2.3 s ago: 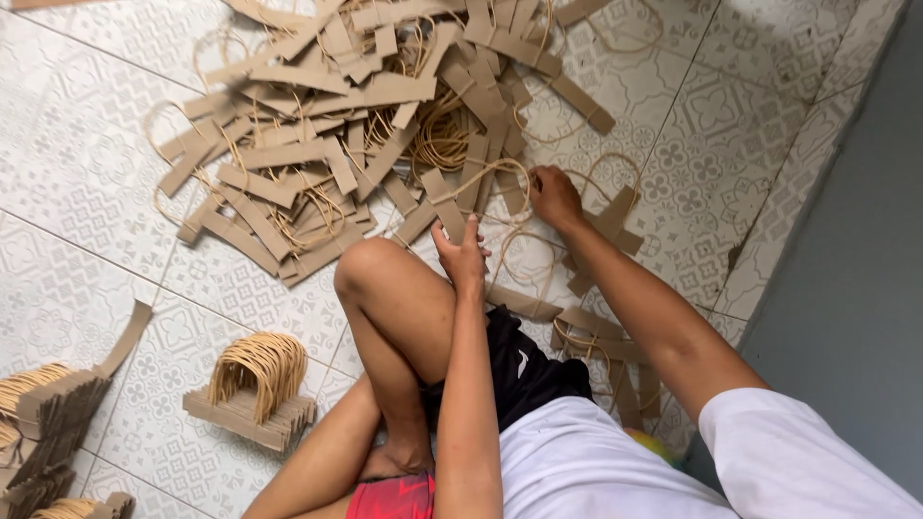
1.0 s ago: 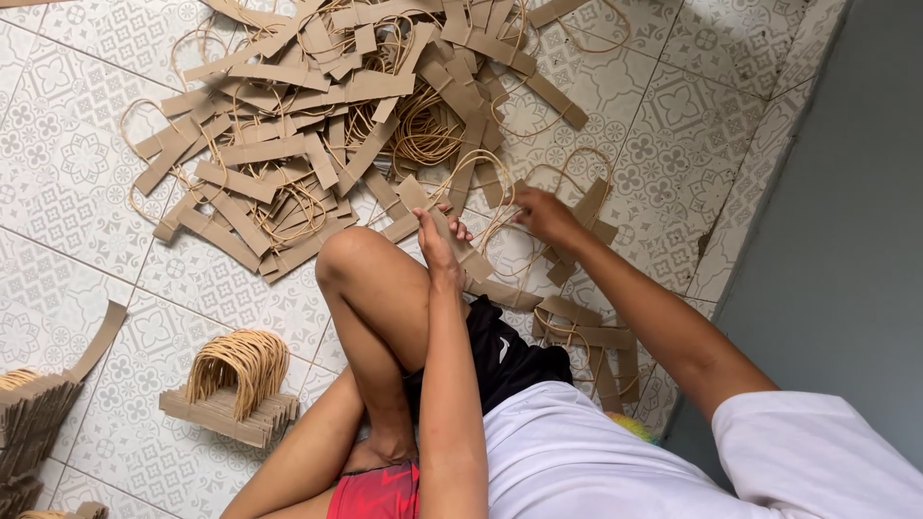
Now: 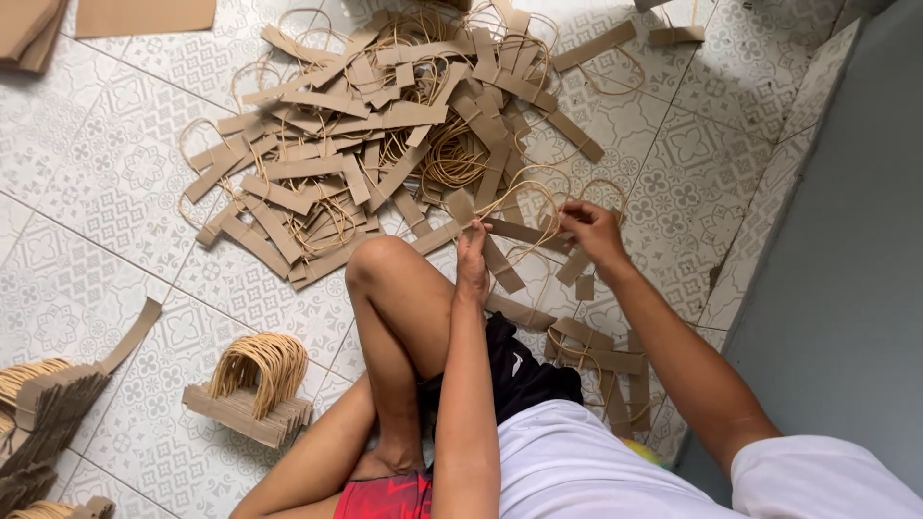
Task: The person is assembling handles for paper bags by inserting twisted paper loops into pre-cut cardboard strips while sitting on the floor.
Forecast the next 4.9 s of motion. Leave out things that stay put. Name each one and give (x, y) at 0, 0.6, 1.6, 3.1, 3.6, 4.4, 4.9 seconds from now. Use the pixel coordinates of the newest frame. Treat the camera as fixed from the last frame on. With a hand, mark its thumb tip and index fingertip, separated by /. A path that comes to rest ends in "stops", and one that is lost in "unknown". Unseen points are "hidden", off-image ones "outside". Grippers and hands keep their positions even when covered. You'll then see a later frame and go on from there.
bunch of paper handles with cardboard strips: (490, 234) (503, 249) (500, 255) (482, 226) (492, 252) (486, 243) (482, 246)
left hand: (474, 222)/(491, 230) (489, 223)/(502, 225) (473, 222)/(499, 241) (430, 228)/(470, 225) (482, 228)/(495, 241) (454, 221)/(484, 239) (446, 226)/(479, 241)
right hand: (561, 218)/(560, 209) (539, 216)/(556, 180) (541, 215)/(534, 209) (540, 190)/(540, 181) (509, 225)/(521, 177) (552, 192)/(546, 194) (611, 212)/(614, 210)

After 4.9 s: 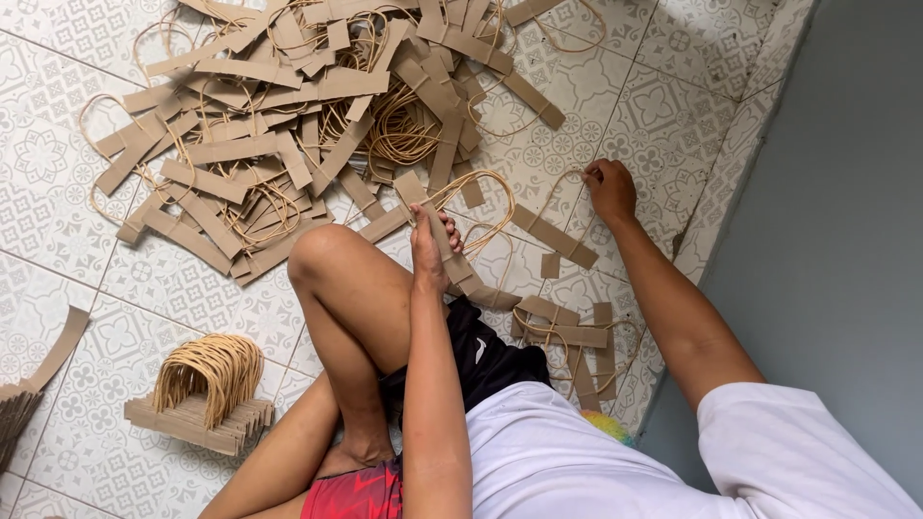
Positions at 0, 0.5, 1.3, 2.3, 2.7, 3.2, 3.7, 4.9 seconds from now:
bunch of paper handles with cardboard strips: (447, 225) (440, 223) (447, 223) (439, 220) (438, 222) (457, 218) (491, 212) (486, 194)
paper loop handle with cardboard strip: (555, 235) (552, 204) (440, 229) hidden hidden hidden hidden hidden
paper loop handle with cardboard strip: (490, 296) (490, 296) (490, 296) (490, 296) (515, 219) (504, 171) (488, 206) hidden
left hand: (407, 206)/(444, 219) (401, 213)/(437, 216) (416, 210)/(447, 215) (395, 210)/(434, 212) (396, 210)/(431, 214) (417, 202)/(458, 209) (479, 193)/(487, 206) (465, 176)/(487, 186)
right hand: (583, 176)/(586, 173) (598, 127)/(598, 120) (495, 175)/(500, 166) (499, 236)/(504, 220) (565, 173)/(562, 173) (574, 144)/(577, 143) (549, 194)/(551, 179) (544, 152)/(544, 145)

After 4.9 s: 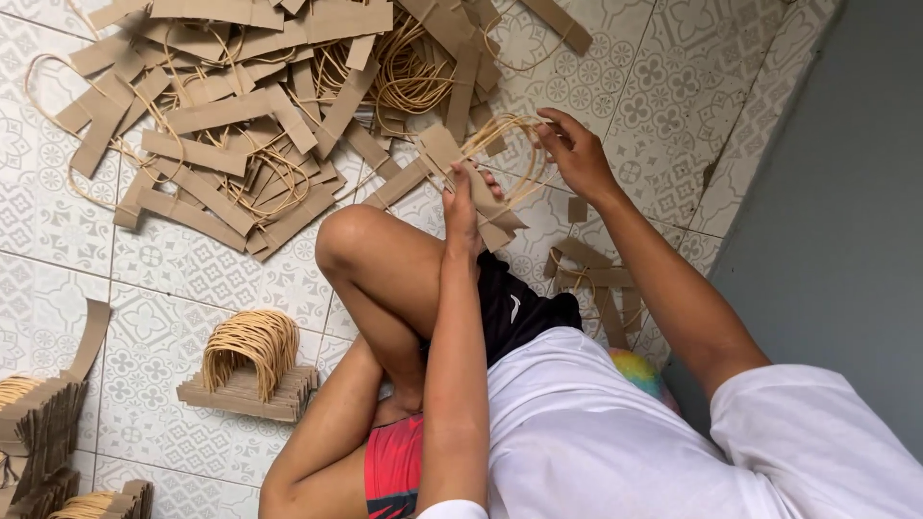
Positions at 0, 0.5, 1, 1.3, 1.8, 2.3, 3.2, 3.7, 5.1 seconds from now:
bunch of paper handles with cardboard strips: (477, 179) (485, 151) (490, 161) (484, 158) (476, 156) (464, 150) (463, 148) (455, 156) (369, 362)
paper loop handle with cardboard strip: (580, 252) (564, 247) (587, 216) (600, 191) (504, 149) (475, 145) hidden hidden hidden
left hand: (451, 162)/(477, 167) (465, 123)/(487, 142) (474, 138)/(485, 151) (475, 138)/(482, 147) (498, 163)/(471, 141) (481, 153)/(453, 132) (464, 157)/(447, 141) (426, 163)/(461, 130) (338, 420)/(374, 346)
right hand: (539, 127)/(538, 114) (544, 262)/(538, 241) (596, 206)/(588, 194) (638, 178)/(641, 165) (540, 135)/(542, 133) (516, 161)/(522, 177) (490, 129)/(487, 120) (480, 140)/(477, 131) (414, 268)/(387, 291)

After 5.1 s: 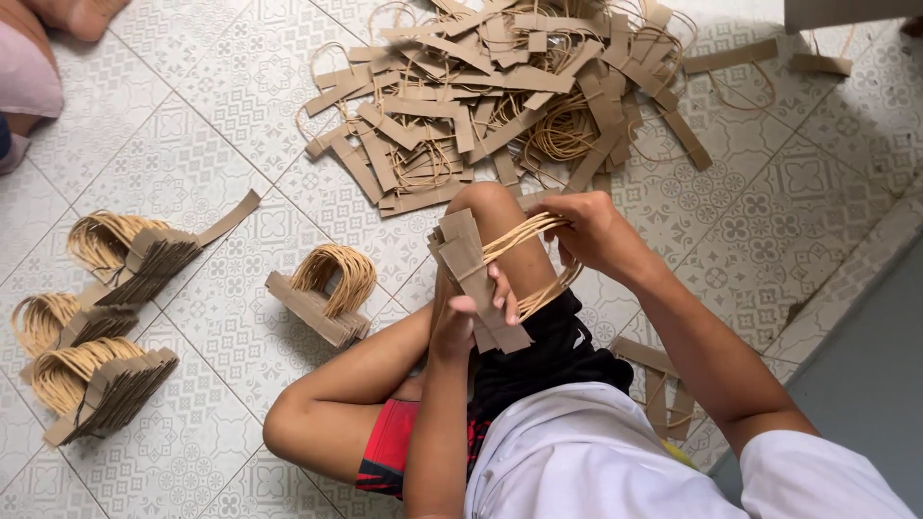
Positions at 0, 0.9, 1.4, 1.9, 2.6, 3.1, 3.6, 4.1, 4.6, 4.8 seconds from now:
bunch of paper handles with cardboard strips: (487, 278) (475, 277) (483, 273) (464, 312) (337, 312) (322, 275) (332, 268) (327, 267) (319, 265) (319, 266)
left hand: (442, 307)/(491, 274) (508, 312)/(495, 250) (476, 274)/(478, 247) (488, 324)/(477, 306) (334, 315)/(352, 307) (310, 274)/(303, 283) (338, 278)/(312, 284) (316, 255)/(302, 279) (299, 267)/(321, 270) (300, 267)/(324, 273)
right hand: (560, 226)/(536, 228) (444, 352)/(425, 276) (427, 328)/(442, 315) (404, 325)/(452, 322) (336, 280)/(317, 253) (329, 236)/(323, 231) (359, 233)/(332, 227) (349, 240)/(328, 225) (307, 225)/(320, 212) (307, 227)/(319, 213)

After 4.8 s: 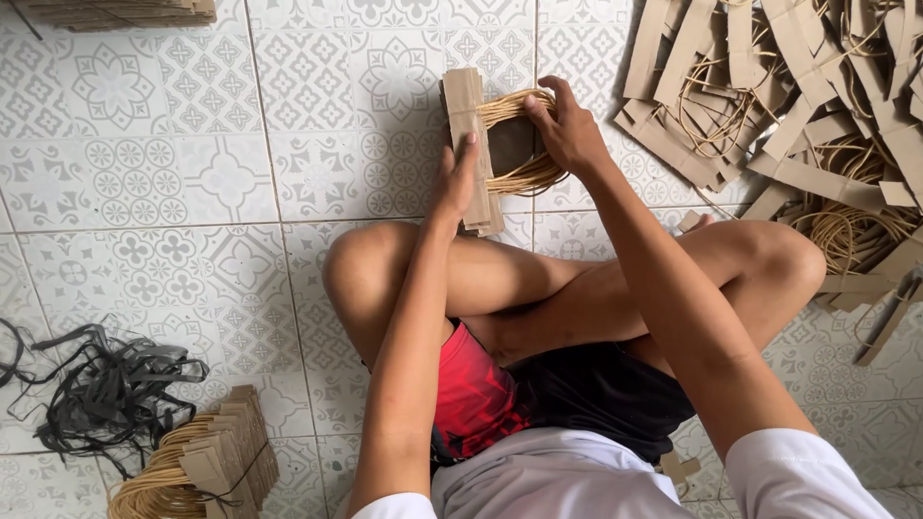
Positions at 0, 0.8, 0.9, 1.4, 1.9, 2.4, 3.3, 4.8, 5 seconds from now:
bunch of twisted paper loops on cardboard strips: hidden hidden hidden (829, 251) (910, 302) (878, 350) outside (828, 462) (848, 460)
left hand: (473, 137)/(464, 143) (826, 198)/(852, 191) (873, 218)/(893, 221) (858, 235)/(848, 231) (917, 265)/(885, 249) outside/(901, 340) outside (884, 498)/(822, 512) (889, 478)/(832, 505)
right hand: (528, 99)/(540, 83) (848, 211)/(848, 210) (837, 236)/(841, 231) (797, 227)/(813, 228) (914, 296)/(915, 288) (879, 367)/(892, 346) (912, 462)/(916, 451) (797, 399)/(903, 407) (827, 398)/(874, 419)

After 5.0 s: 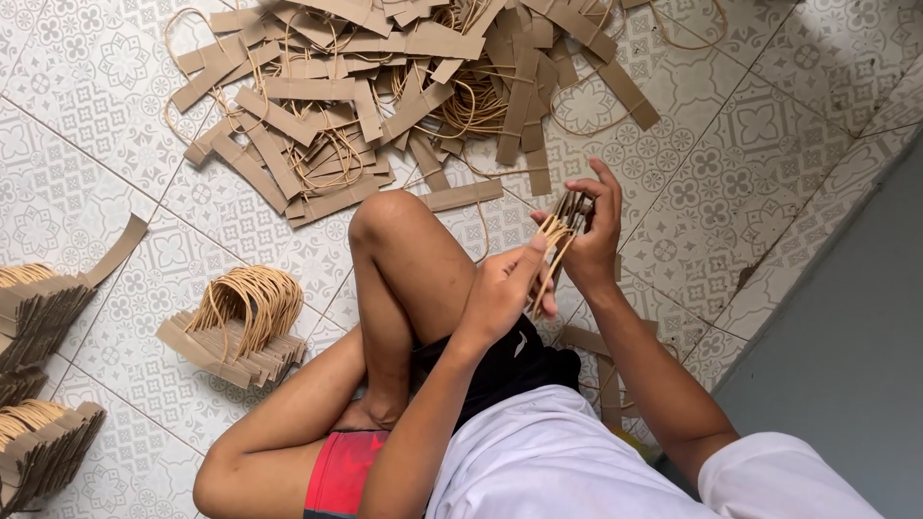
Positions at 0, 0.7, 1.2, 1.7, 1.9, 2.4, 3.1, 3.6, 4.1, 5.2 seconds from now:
bunch of twisted paper loops on cardboard strips: (558, 242) (560, 227) (565, 231) (572, 214) (570, 221) (546, 216) (525, 192) (523, 182) (517, 186) (532, 207)
left hand: (544, 243)/(552, 293) (574, 285)/(567, 326) (546, 250)/(560, 287) (550, 253)/(551, 295) (530, 245)/(529, 283) (469, 216)/(478, 260) (433, 196)/(452, 238) (411, 187)/(433, 230) (408, 188)/(426, 227) (440, 200)/(449, 242)
right hand: (529, 213)/(571, 185) (529, 200)/(580, 154) (527, 212)/(564, 166) (566, 177)/(581, 150) (573, 174)/(583, 148) (548, 209)/(576, 127) (582, 190)/(552, 197) (588, 240)/(567, 236) (544, 261)/(540, 224) (562, 228)/(554, 215)

